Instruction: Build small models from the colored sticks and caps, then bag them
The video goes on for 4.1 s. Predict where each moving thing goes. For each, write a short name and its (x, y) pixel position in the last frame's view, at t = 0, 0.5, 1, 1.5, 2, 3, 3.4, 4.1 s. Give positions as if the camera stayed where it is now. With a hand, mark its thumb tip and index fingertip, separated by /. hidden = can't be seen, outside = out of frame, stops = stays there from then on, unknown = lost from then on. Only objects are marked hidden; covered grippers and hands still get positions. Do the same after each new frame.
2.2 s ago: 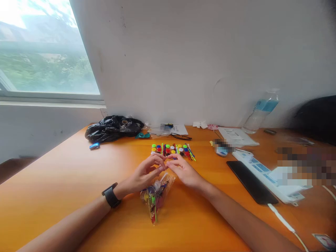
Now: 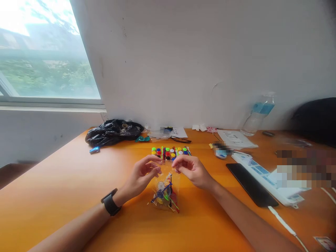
clear plastic bag of colored models: (165, 191) (165, 192) (166, 193) (164, 190) (167, 194) (168, 195) (166, 188) (165, 184)
left hand: (160, 167)/(162, 161) (160, 166)/(158, 162) (162, 167)/(162, 165) (161, 167)/(160, 167) (163, 170)/(162, 171) (165, 172)/(166, 171) (163, 169)/(162, 170) (162, 168)/(161, 170)
right hand: (174, 165)/(174, 167) (176, 169)/(174, 169) (172, 166)/(172, 165) (176, 169)/(172, 167) (170, 169)/(170, 170) (167, 172)/(167, 175) (174, 166)/(173, 169) (176, 166)/(170, 165)

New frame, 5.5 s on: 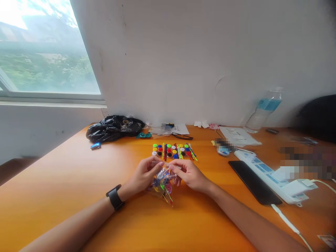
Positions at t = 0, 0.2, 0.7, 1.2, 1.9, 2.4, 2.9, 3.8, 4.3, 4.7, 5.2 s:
clear plastic bag of colored models: (165, 183) (167, 177) (166, 178) (173, 149) (178, 129) stops
white cap: (154, 153) (154, 153) (154, 153) (154, 153) (154, 153) (154, 153) (154, 153) (157, 173) (156, 175) stops
left hand: (166, 164)/(165, 168) (168, 164)/(171, 162) (168, 166)/(167, 172) (165, 163)/(168, 165) (160, 162)/(161, 165) (153, 156)/(152, 152) (154, 155)/(152, 154) (158, 174)/(157, 174) (160, 165)/(160, 168) (158, 163)/(160, 164) (160, 165)/(167, 156)

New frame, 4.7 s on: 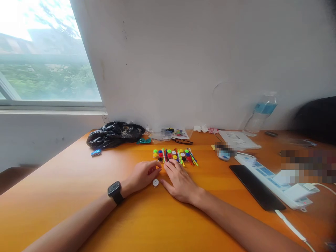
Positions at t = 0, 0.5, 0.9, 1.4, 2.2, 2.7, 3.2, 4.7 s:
white cap: (155, 182) (155, 182) (155, 182) (155, 182) (161, 179) (179, 180) (168, 181) (169, 181)
white stick: (163, 155) (163, 155) (164, 160) (163, 174) (165, 188) (179, 170) (173, 178) (168, 172)
left hand: (159, 169)/(160, 170) (161, 171)/(168, 162) (161, 172)/(167, 165) (158, 167)/(162, 169) (161, 176)/(157, 182) (164, 180)/(165, 178) (167, 185)/(164, 182) (168, 175)/(168, 170)
right hand: (162, 180)/(161, 168) (161, 181)/(160, 169) (161, 184)/(160, 175) (170, 178)/(160, 177) (171, 184)/(168, 189) (180, 175)/(180, 173) (172, 182)/(170, 179) (172, 173)/(166, 172)

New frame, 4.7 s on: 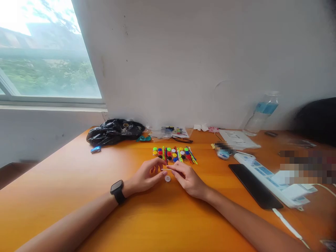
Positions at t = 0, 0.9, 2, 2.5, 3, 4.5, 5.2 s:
white stick: (167, 169) (165, 175) (170, 176) (170, 176) (170, 177) (170, 177) (167, 178)
left hand: (167, 172)/(167, 168) (168, 178)/(166, 179) (169, 187)/(169, 183) (169, 178)/(164, 182) (169, 178)/(163, 182) (168, 177)/(164, 182) (160, 162)/(162, 164)
right hand: (172, 171)/(165, 170) (170, 174)/(173, 175) (169, 177)/(172, 178) (170, 177)/(172, 178) (171, 177)/(173, 178) (171, 176)/(173, 178) (179, 160)/(181, 171)

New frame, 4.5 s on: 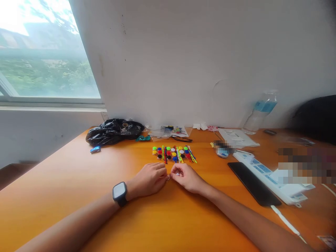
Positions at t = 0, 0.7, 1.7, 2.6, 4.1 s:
left hand: (168, 176)/(163, 181) (159, 161)/(162, 163) (152, 158)/(153, 160) (160, 164)/(166, 165) (170, 184)/(170, 181)
right hand: (170, 175)/(172, 177) (178, 159)/(180, 169) (178, 161)/(181, 171) (177, 162)/(179, 173) (167, 179)/(169, 181)

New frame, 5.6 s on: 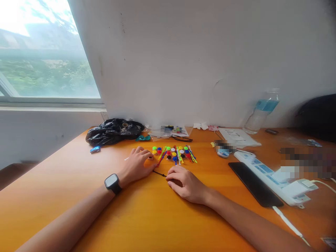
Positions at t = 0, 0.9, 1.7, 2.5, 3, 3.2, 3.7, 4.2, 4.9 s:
white stick: (128, 158) (133, 155) stops
black cap: (150, 157) (151, 167) (171, 174) (165, 174) (166, 175) stops
black stick: (161, 174) (167, 171) (167, 172) (169, 174) (168, 173) stops
left hand: (156, 164)/(154, 161) (152, 168)/(153, 171) (162, 174)/(164, 173) (166, 177)/(167, 177) (167, 178)/(170, 177) (167, 177)/(168, 178) stops
right hand: (170, 182)/(167, 185) (179, 173)/(175, 174) (173, 174)/(173, 171) (170, 175)/(169, 173) (171, 172)/(169, 172) (172, 174)/(168, 175) (171, 174)/(168, 176) stops

